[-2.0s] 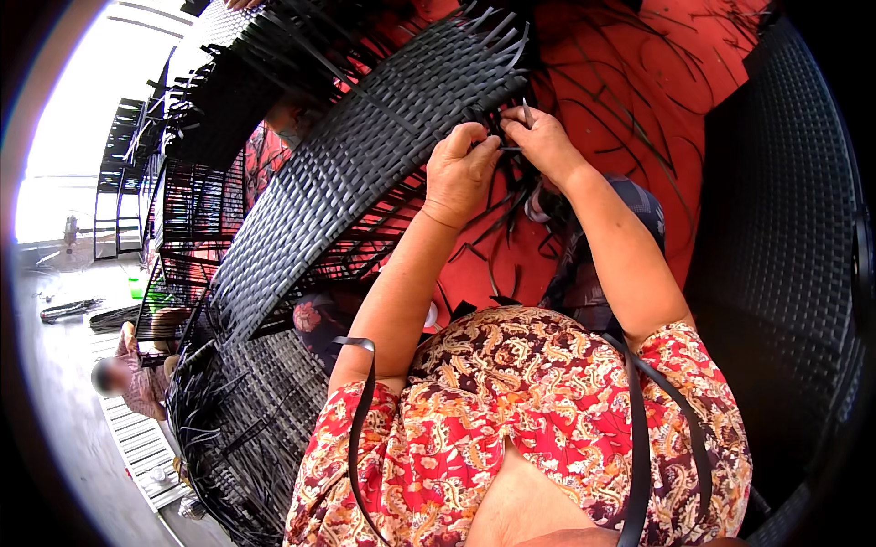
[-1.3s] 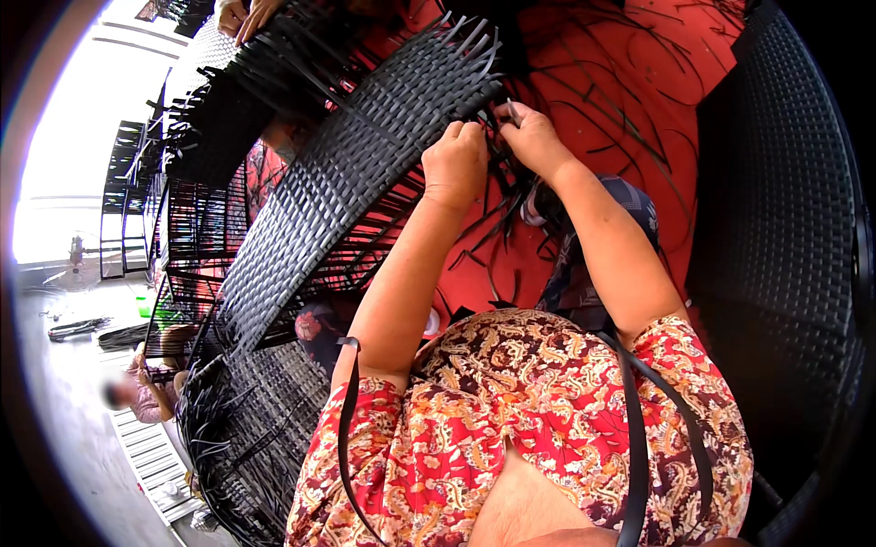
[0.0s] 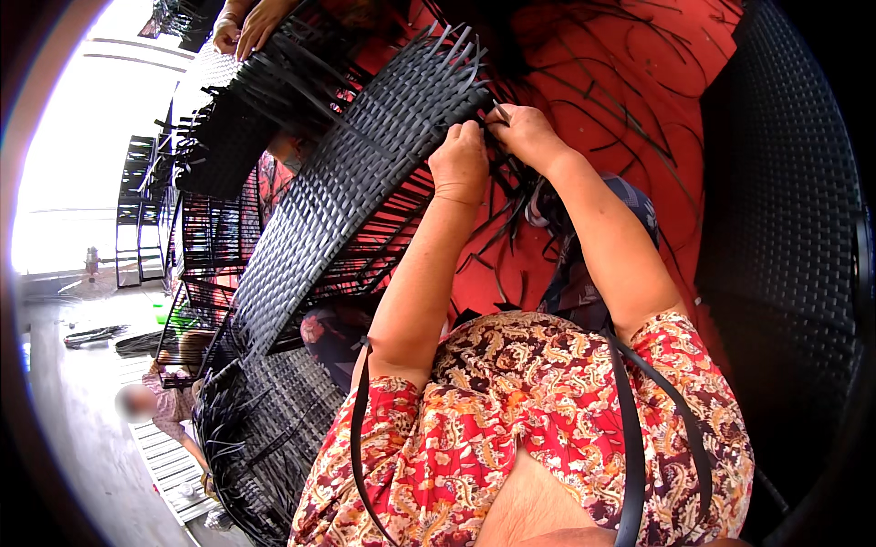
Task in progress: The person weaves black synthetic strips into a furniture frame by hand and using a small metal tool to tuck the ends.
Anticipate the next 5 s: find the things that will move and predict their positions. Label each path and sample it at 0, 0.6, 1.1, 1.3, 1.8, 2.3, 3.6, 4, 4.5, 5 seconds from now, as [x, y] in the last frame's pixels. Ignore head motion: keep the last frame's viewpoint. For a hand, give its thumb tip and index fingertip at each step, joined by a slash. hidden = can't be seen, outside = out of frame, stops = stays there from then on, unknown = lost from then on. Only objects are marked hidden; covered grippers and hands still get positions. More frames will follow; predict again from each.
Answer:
small metal weaving tool: [502, 115] [533, 81] [557, 73] [559, 83] [606, 107] [576, 111] [481, 378] [420, 395] [500, 334] [792, 94]
black synthetic strip: [485, 120] [493, 101] [512, 80] [511, 77] [525, 75] [539, 74] hidden hidden hidden hidden
long black synthetic strip: [632, 438] [632, 438] [632, 438] [632, 438] [632, 438] [632, 438] [623, 500] [438, 320] [356, 284] [421, 172]
left hand: [480, 134]/[475, 132] [440, 124]/[428, 99] [459, 119]/[444, 92] [461, 133]/[450, 103] [503, 127]/[491, 105] [486, 127]/[469, 99] outside [345, 337]/[356, 328] [233, 313]/[251, 294] [234, 314]/[244, 293]
right hand: [490, 126]/[486, 124] [513, 89]/[516, 90] [523, 63]/[528, 69] [528, 69]/[531, 74] [581, 72]/[577, 72] [549, 74]/[555, 82] [544, 488]/[506, 403] [429, 463]/[432, 389] [453, 327]/[448, 314] [778, 62]/[773, 49]

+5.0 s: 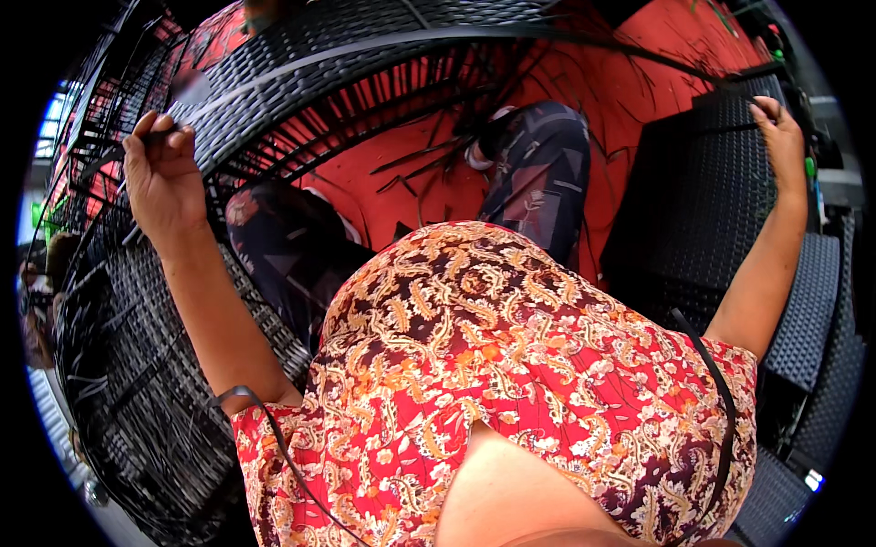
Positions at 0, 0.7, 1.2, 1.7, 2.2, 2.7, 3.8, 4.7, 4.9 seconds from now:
small metal weaving tool: [753, 126] hidden hidden [526, 140] [529, 161] [494, 353] hidden [252, 231] [228, 275]
long black synthetic strip: [445, 33] [357, 144] [558, 259] [501, 144] [238, 254] [137, 283] [242, 290] [264, 274] [277, 281]
left hand: [126, 147]/[152, 118] [253, 113]/[304, 102] [476, 317]/[495, 269] [353, 346]/[288, 244] [99, 466]/[90, 449] [112, 390]/[107, 370] [168, 396]/[162, 383] [231, 326]/[239, 319] [244, 323]/[248, 314]
right hand: [753, 104]/[752, 97] [642, 243]/[638, 211] [527, 176]/[508, 163] [477, 107]/[453, 131] [460, 172]/[436, 151] [514, 459]/[435, 497] [316, 228]/[322, 228] [251, 258]/[224, 261] [221, 294]/[202, 293]

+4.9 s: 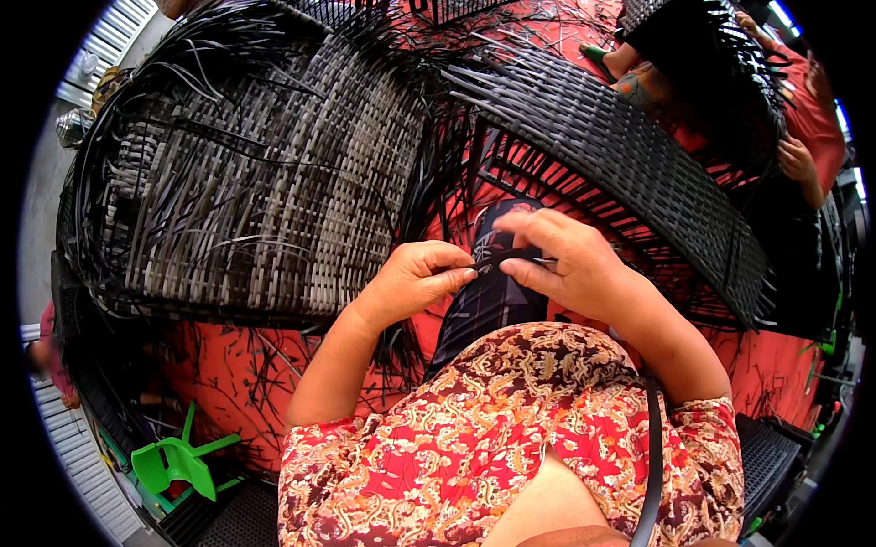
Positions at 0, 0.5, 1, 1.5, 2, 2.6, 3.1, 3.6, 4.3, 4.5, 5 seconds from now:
small metal weaving tool: [550, 263] [526, 272] [546, 142] [550, 185] [507, 168] [512, 161] [515, 167] [518, 166] [519, 168] [518, 167] [510, 124]
long black synthetic strip: [486, 263] [449, 171] [454, 116] [454, 131] [469, 171] [446, 175] [456, 177] [458, 182] [487, 177] [490, 175] [474, 148]
left hand: [471, 273]/[476, 270] [434, 180]/[441, 179] [441, 117]/[443, 117] [441, 132]/[444, 133] [452, 167]/[451, 164] [484, 155]/[472, 140] [482, 159]/[475, 142] [482, 156]/[473, 145] [484, 150]/[474, 141] [485, 148]/[474, 142] [471, 145]/[466, 143]
right hand: [516, 255]/[508, 235] [522, 245]/[510, 255] [551, 143]/[545, 131] [540, 197]/[548, 183] [493, 176]/[493, 167] [496, 165]/[487, 158] [499, 177]/[491, 173] [504, 177]/[495, 172] [513, 186]/[504, 183] [515, 179]/[507, 176] [495, 147]/[483, 144]

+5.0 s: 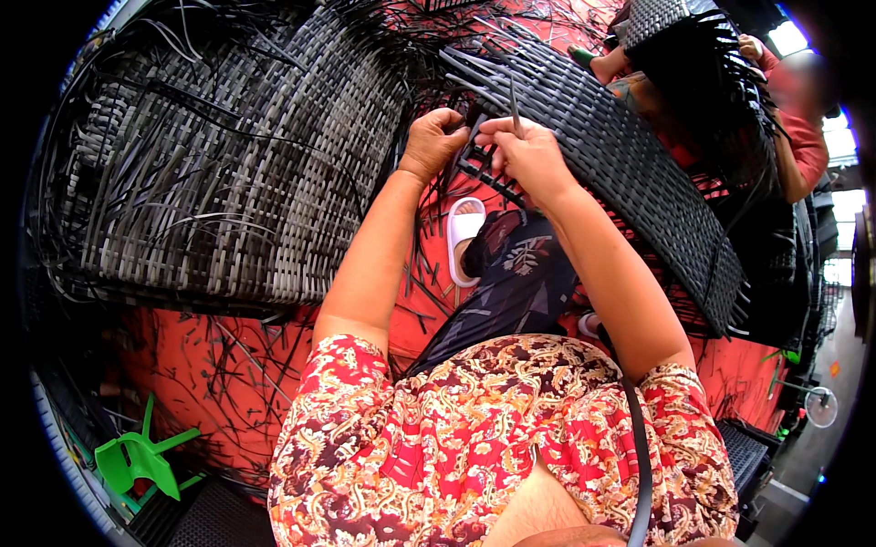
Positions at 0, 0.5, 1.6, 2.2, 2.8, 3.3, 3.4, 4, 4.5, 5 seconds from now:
small metal weaving tool: [515, 112] [493, 138] [480, 135] hidden hidden [536, 116] [540, 113] [603, 167] [634, 183] [532, 194]
long black synthetic strip: [472, 133] [469, 136] [456, 132] [465, 135] [455, 120] [477, 111] [483, 109] [515, 122] [595, 182] [500, 202]
left hand: [467, 130]/[462, 127] [464, 132]/[461, 130] [454, 124]/[443, 131] [456, 140]/[458, 137] [423, 121]/[421, 116] [443, 99]/[440, 98] [449, 98]/[446, 97] [449, 83]/[440, 73] [571, 177]/[583, 165] [484, 201]/[479, 195]
right hand: [498, 134]/[484, 129] [471, 149]/[471, 124] [465, 147]/[455, 132] [473, 156]/[468, 144] [492, 140]/[496, 135] [513, 123]/[518, 137] [517, 119]/[521, 133] [579, 157]/[594, 169] [608, 196]/[613, 210] [516, 203]/[521, 213]

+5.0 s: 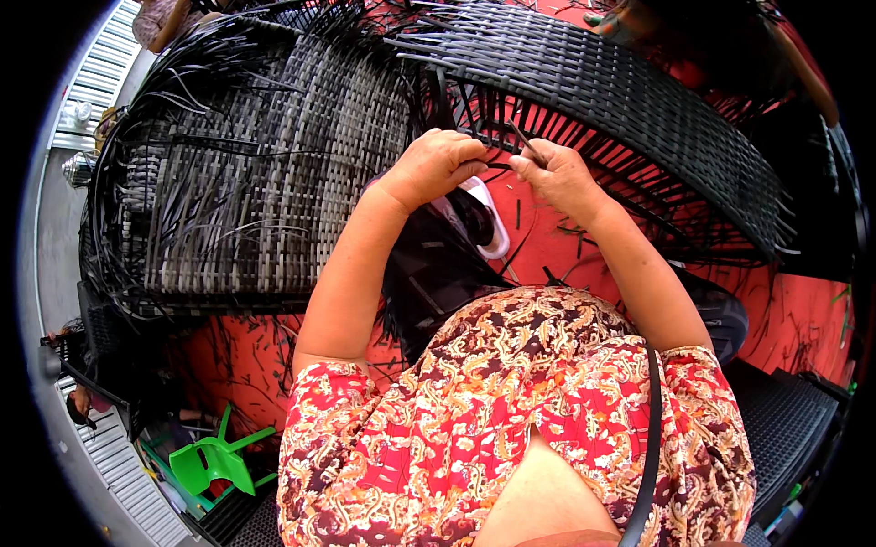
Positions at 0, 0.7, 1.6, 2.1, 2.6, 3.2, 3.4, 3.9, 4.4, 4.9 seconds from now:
small metal weaving tool: [531, 150] [512, 118] [506, 124] [501, 120] [549, 154] [594, 131] [594, 118] [579, 112] [591, 110] [579, 123]
long black synthetic strip: [498, 165] [475, 127] [490, 113] [468, 96] [527, 140] [531, 119] [529, 112] [527, 97] [535, 101] [531, 94]
left hand: [480, 168]/[474, 163] [463, 118]/[460, 113] [489, 118]/[499, 108] [490, 117]/[492, 108] [509, 136]/[519, 123] [474, 89]/[475, 88] [481, 86]/[479, 89] [481, 85]/[480, 89] [475, 78]/[479, 86] [483, 73]/[488, 92]
right hand: [515, 163]/[525, 173] [497, 128]/[502, 101] [516, 135]/[511, 110] [518, 128]/[520, 120] [538, 167]/[541, 168] [569, 153]/[582, 164] [570, 139]/[585, 150] [584, 112]/[596, 102] [603, 112]/[610, 105] [595, 120]/[599, 108]

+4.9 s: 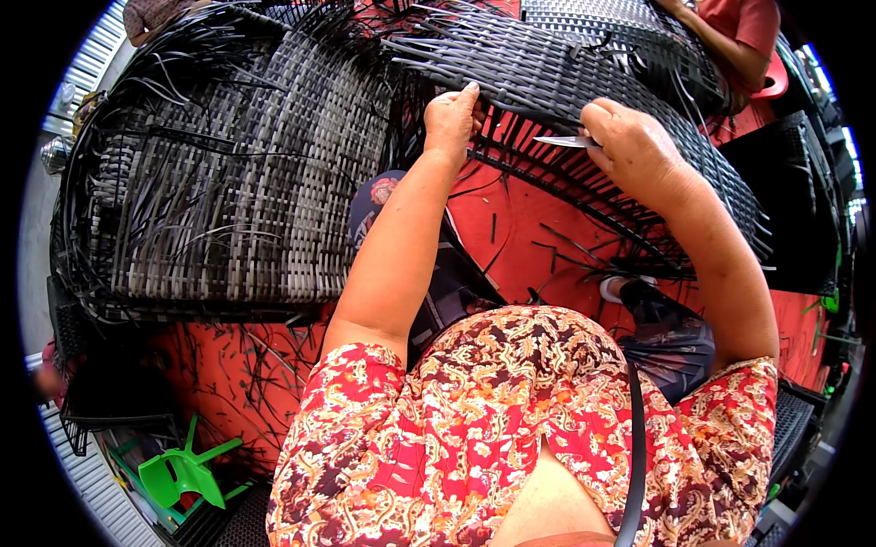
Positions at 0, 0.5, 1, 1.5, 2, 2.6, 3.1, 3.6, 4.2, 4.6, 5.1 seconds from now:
small metal weaving tool: [575, 142] [588, 104] [626, 70] [646, 97] [664, 142] [583, 207] [546, 161] [532, 149] [514, 143] [563, 180] [594, 183]
long black synthetic strip: [527, 109] [535, 96] [549, 86] [549, 97] [556, 110] [553, 186] [482, 181] [472, 118] [484, 121] [528, 155] [545, 151]
left hand: [478, 84]/[480, 103] [482, 85]/[484, 106] [491, 95]/[486, 112] [479, 95]/[470, 98] [480, 82]/[469, 80] [538, 188]/[550, 175] [467, 182]/[464, 174] [478, 139]/[478, 133] [499, 140]/[501, 136] [489, 130]/[478, 121] [501, 112]/[507, 114]
right hand: [591, 140]/[595, 129] [609, 106]/[612, 96] [618, 75]/[628, 82] [621, 101]/[623, 103] [641, 126]/[649, 132] [566, 209]/[576, 213] [528, 168]/[520, 158] [512, 146]/[510, 127] [522, 150]/[523, 147] [561, 190]/[564, 189] [595, 192]/[601, 189]

